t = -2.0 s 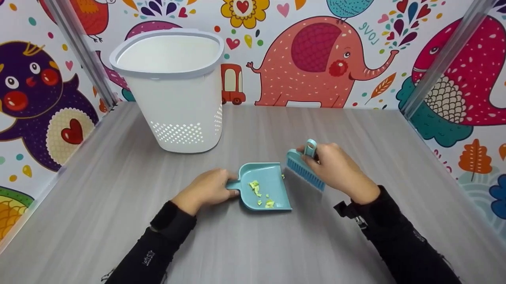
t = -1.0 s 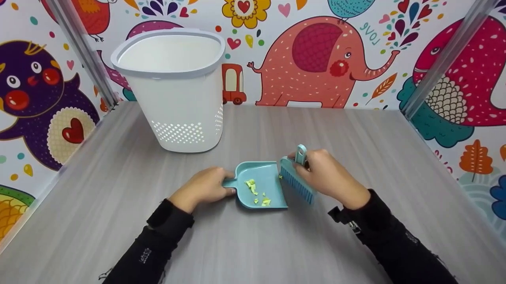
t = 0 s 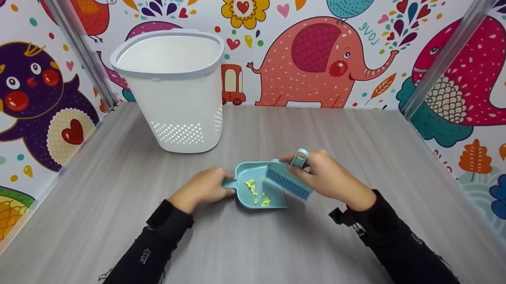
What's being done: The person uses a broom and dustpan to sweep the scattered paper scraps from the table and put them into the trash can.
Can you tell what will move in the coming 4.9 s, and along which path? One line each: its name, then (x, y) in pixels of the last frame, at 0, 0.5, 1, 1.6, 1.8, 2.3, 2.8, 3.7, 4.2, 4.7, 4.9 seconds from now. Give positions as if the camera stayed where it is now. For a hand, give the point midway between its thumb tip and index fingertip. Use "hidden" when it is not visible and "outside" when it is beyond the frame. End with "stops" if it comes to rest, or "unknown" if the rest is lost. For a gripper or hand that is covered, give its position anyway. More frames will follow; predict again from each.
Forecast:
light blue dustpan: (259, 185) (260, 185) (259, 186) (260, 186) (260, 186) (260, 186) (252, 178) (227, 134) (200, 86) (153, 40) (143, 38)
light blue hand broom: (291, 174) (294, 177) (292, 183) (296, 175) (301, 171) (306, 171) stops
yellow-green paper scraps: (256, 192) (256, 192) (256, 192) (256, 192) (256, 192) (256, 192) (249, 187) (226, 144) (201, 94) (152, 44) (142, 41)
left hand: (236, 188) (236, 189) (236, 189) (236, 193) (236, 192) (236, 190) (226, 188) (196, 151) (166, 103) (119, 50) (111, 51)
right hand: (284, 171) (286, 175) (284, 183) (289, 171) (293, 165) (302, 161) (304, 161) (302, 163) stops

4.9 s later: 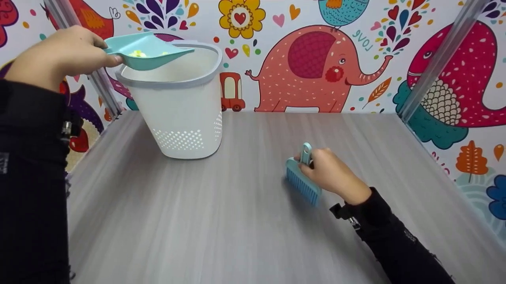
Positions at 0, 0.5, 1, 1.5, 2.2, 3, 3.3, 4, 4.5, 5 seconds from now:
light blue dustpan: (145, 50) (139, 50) (143, 43) (149, 45) (149, 42) (141, 31) (148, 25) (223, 75) (251, 126) (258, 160)
yellow-green paper scraps: (144, 54) (143, 57) (154, 66) (156, 74) hidden hidden hidden hidden hidden hidden
left hand: (115, 63) (112, 64) (114, 56) (115, 48) (111, 41) (109, 46) (120, 45) (192, 100) (225, 142) (231, 171)

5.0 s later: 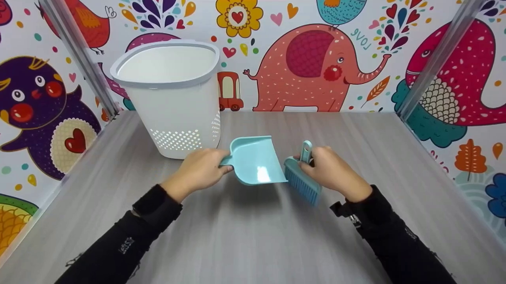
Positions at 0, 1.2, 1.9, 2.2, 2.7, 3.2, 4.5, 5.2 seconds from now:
light blue dustpan: (256, 160) (257, 179) (262, 186) (263, 186) (263, 186) (259, 187) hidden (259, 186)
light blue hand broom: (303, 174) (303, 174) (304, 174) (306, 172) (280, 171) (267, 187) stops
left hand: (229, 172) (236, 183) (240, 188) stops
right hand: (298, 166) (297, 165) (297, 165) (299, 163) (279, 174) (271, 196) (269, 202) (270, 207)

